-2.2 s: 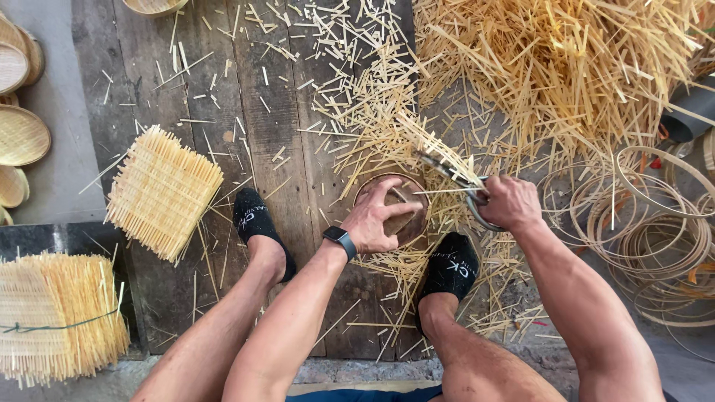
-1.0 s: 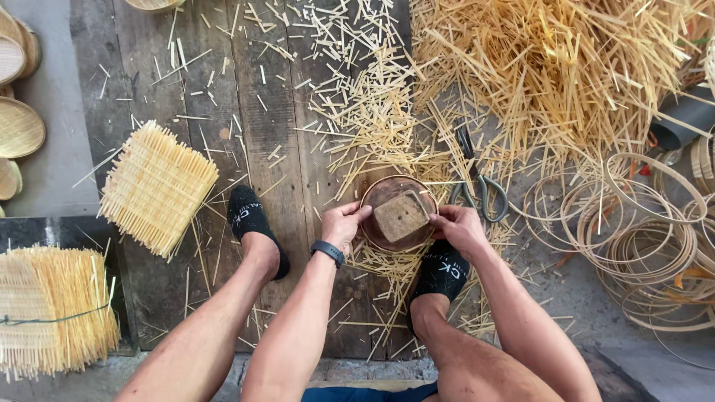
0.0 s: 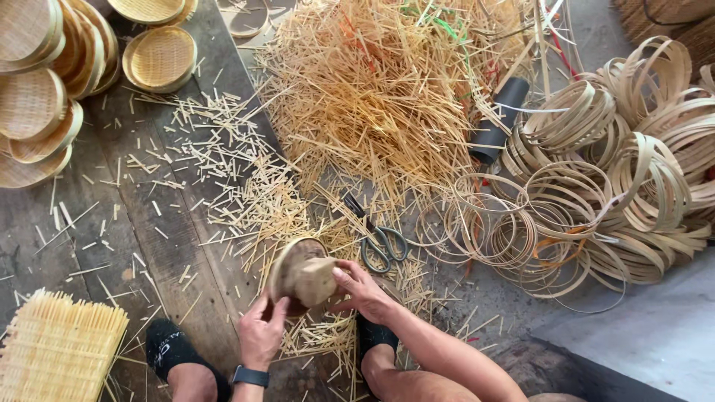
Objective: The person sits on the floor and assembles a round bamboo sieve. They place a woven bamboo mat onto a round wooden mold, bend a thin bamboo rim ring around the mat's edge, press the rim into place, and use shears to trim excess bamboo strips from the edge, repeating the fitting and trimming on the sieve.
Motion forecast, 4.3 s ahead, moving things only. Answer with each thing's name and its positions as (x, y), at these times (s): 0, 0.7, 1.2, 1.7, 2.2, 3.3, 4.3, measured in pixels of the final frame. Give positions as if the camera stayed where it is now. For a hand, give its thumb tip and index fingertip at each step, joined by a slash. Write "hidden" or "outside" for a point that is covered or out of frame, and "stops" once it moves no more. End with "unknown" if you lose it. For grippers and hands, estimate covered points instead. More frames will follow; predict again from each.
round wooden mold with block handle: (307, 277) (338, 259) (313, 267) (282, 266) (287, 267) (276, 288) hidden
round woven bamboo sieve: (290, 262) (257, 259) hidden hidden hidden hidden hidden
woven bamboo sieve mat: hidden hidden hidden hidden (58, 286) (221, 240) (286, 280)
small stack of woven bamboo mats: (61, 349) (61, 349) (61, 349) (61, 349) (59, 298) (92, 294) (92, 294)
left hand: (287, 299)/(278, 290) (223, 226)/(229, 256) (292, 255)/(304, 280) (148, 296)/(112, 278) (89, 312)/(90, 314) (224, 305)/(226, 287) (244, 299)/(229, 290)
right hand: (333, 272)/(336, 264) (364, 253)/(345, 254) (339, 262)/(319, 256) (323, 260)/(320, 267) (337, 267)/(334, 278) (348, 239)/(330, 250) (439, 205)/(446, 197)

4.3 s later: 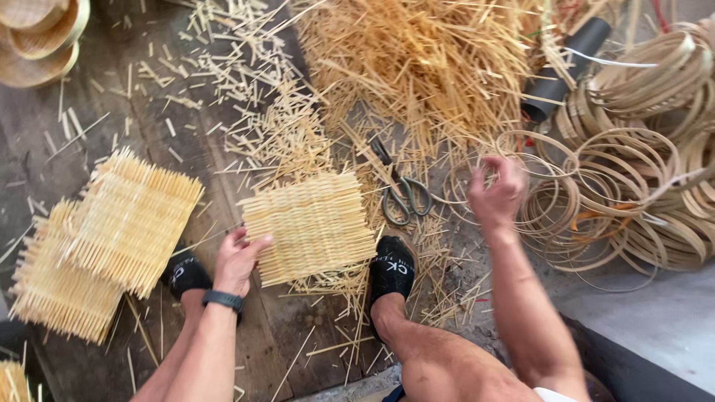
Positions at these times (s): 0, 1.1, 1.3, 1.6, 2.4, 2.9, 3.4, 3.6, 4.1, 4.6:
woven bamboo sieve mat: (308, 227) (288, 245) stops
thin bamboo rim ring: (475, 184) (292, 252) (316, 308) (345, 295) (311, 243) (307, 251) (314, 230) (309, 220) (313, 218) (309, 225)
left hand: (267, 240)/(252, 228) (258, 226)/(265, 208) (236, 180)/(296, 200) (244, 187)/(293, 247) (235, 202)/(257, 207) (265, 200)/(269, 227) (237, 198)/(267, 209) (241, 200)/(259, 201) (277, 219)/(268, 207) (271, 218)/(265, 214)
right hand: (476, 171)/(486, 163) (314, 264)/(296, 241) (280, 278)/(251, 247) (302, 258)/(279, 249) (337, 168)/(326, 194) (335, 192)/(340, 216) (354, 166)/(350, 189) (342, 191)/(343, 179) (344, 199)/(349, 191) (344, 209)/(347, 201)

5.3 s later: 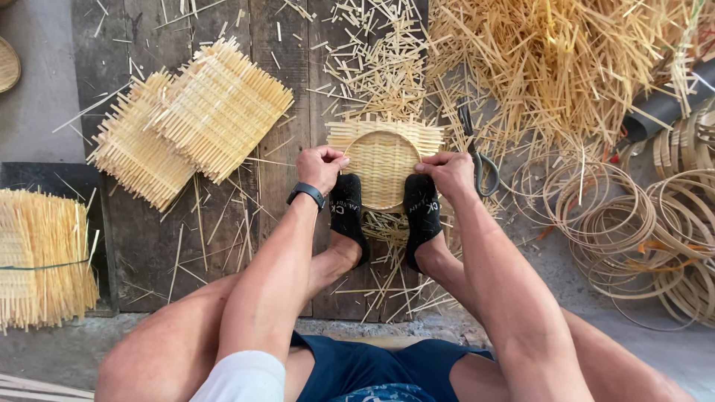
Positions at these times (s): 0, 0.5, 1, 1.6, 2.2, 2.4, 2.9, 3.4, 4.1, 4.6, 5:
woven bamboo sieve mat: (383, 165) (385, 139) (387, 144) (385, 146) (377, 157) (376, 162) (376, 166) (377, 172) (378, 147) (373, 144) (372, 152)
left hand: (351, 157)/(345, 154) (388, 132)/(389, 124) (383, 139)/(386, 125) (381, 142)/(377, 137) (384, 138)/(380, 129) (386, 137)/(382, 130) (385, 136)/(384, 126) (384, 135)/(382, 126) (376, 128)/(377, 131) (377, 133)/(370, 141) (374, 124)/(363, 143)
right hand: (419, 168)/(426, 161) (362, 205)/(362, 158) (357, 210)/(361, 166) (363, 206)/(360, 171) (367, 216)/(372, 207) (369, 218)/(374, 211) (366, 217)/(370, 219) (380, 207)/(378, 202) (356, 210)/(361, 167) (384, 127)/(383, 130) (381, 128)/(385, 141)

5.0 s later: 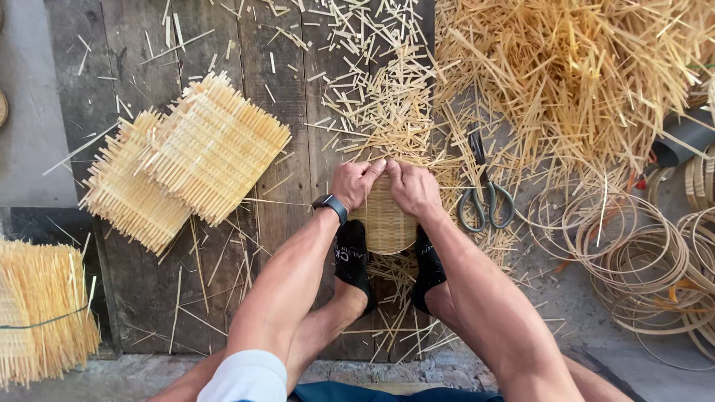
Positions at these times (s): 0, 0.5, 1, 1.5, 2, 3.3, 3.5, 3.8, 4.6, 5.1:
large metal shears: (484, 188) (484, 188) (488, 182) (512, 203) (462, 230) (464, 201) (451, 196) stops
woven bamboo sieve mat: (388, 212) (394, 217) (414, 191) (404, 199) (400, 198) (396, 199) (402, 203) (406, 207) (398, 206) (394, 209)
left hand: (386, 161)/(374, 178) (403, 194)/(385, 188) (408, 241)/(386, 214) (411, 227)/(411, 174) (417, 224)/(398, 180) (410, 220)/(376, 178) (408, 223)/(391, 180) (399, 231)/(411, 186) (410, 230)/(386, 183) (393, 238)/(400, 188)
right hand: (393, 162)/(397, 172) (563, 222)/(582, 218) (477, 215)/(499, 193) (486, 224)/(491, 225) (448, 242)/(462, 251) (470, 210)/(490, 196) (468, 211)/(486, 198) (469, 211)/(488, 196) (458, 210)/(481, 194) (459, 205)/(472, 191)

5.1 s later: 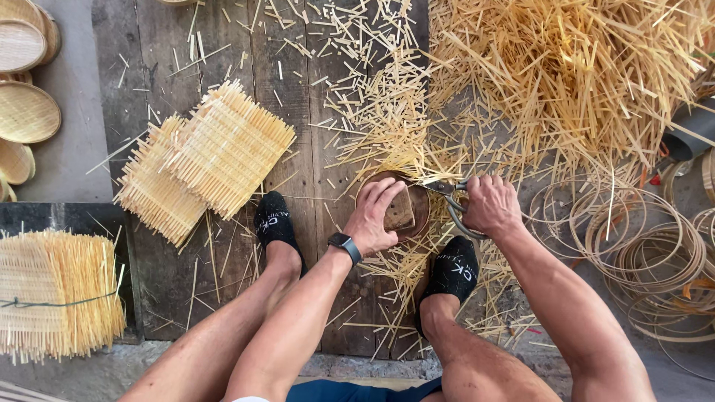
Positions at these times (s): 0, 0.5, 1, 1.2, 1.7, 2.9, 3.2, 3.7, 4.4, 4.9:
large metal shears: (450, 194) (455, 197) (453, 192) (451, 195) (482, 175) stops
round wooden mold with block handle: (395, 207) (396, 204) (395, 205) (395, 208) (392, 214) (401, 218) (403, 214) (402, 211) (405, 220) (416, 212)
woven bamboo sieve mat: (395, 203) (395, 202) (393, 203) (394, 206) (392, 209) (402, 215) (403, 213) (397, 205) (403, 202) (414, 195)
thin bamboo rim ring: hidden hidden hidden hidden (392, 209) (402, 215) (403, 213) (397, 205) (403, 202) (414, 195)
left hand: (395, 233)/(400, 183) (404, 226)/(387, 175) (398, 230)/(399, 181) (385, 235)/(408, 192) (381, 181)/(373, 178) (373, 211)/(363, 206) (380, 231)/(383, 221) (377, 223)/(374, 208) (392, 199)/(389, 189) (400, 192)/(400, 188)
right hand: (464, 203)/(478, 189) (461, 211)/(485, 190) (464, 203)/(486, 188) (471, 203)/(483, 196) (456, 209)/(471, 188) (433, 214)/(433, 218) (427, 231)/(422, 232) (434, 223)/(439, 215) (385, 249)/(422, 215) (401, 223)/(424, 210)

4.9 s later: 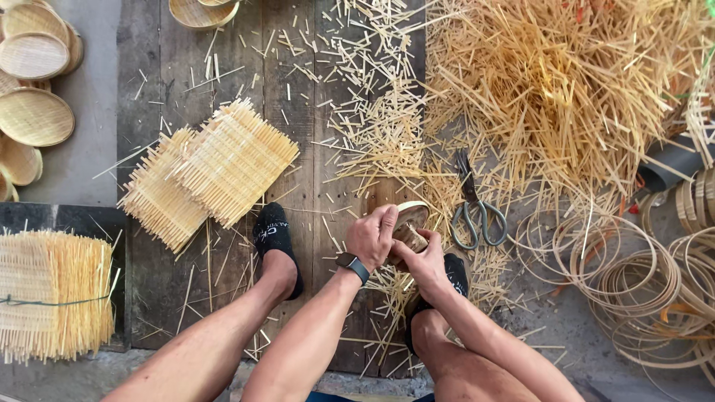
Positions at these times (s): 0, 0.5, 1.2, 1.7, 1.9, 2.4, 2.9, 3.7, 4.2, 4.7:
round wooden mold with block handle: (409, 231) (401, 229) (446, 254) (438, 242) (415, 240) (391, 221) (390, 219) hidden hidden hidden
woven bamboo sieve mat: (407, 216) (401, 211) (374, 224) hidden hidden hidden hidden hidden hidden hidden
thin bamboo rim ring: (407, 216) (401, 211) (374, 224) hidden hidden hidden hidden hidden hidden hidden
square woven bamboo mat: hidden hidden hidden hidden hidden (235, 153) (217, 125) (387, 228) (386, 236) (386, 236)
thin bamboo rim ring: hidden hidden hidden hidden hidden hidden hidden hidden (571, 248) (609, 226)
left hand: (394, 211)/(394, 208) (382, 195)/(386, 195) (345, 221)/(342, 219) (396, 165)/(393, 179) (400, 216)/(409, 233) (282, 174)/(260, 138) (230, 149)/(229, 131) (348, 227)/(340, 214) (322, 214)/(289, 193) (383, 219)/(381, 202)
right hand: (393, 242)/(416, 231) (403, 245)/(416, 231) (458, 259)/(456, 250) (447, 251)/(445, 238) (441, 240)/(425, 225) (412, 233)/(408, 230) (443, 223)/(432, 222) (420, 236)/(423, 224) (557, 268)/(561, 264) (562, 249)/(565, 247)

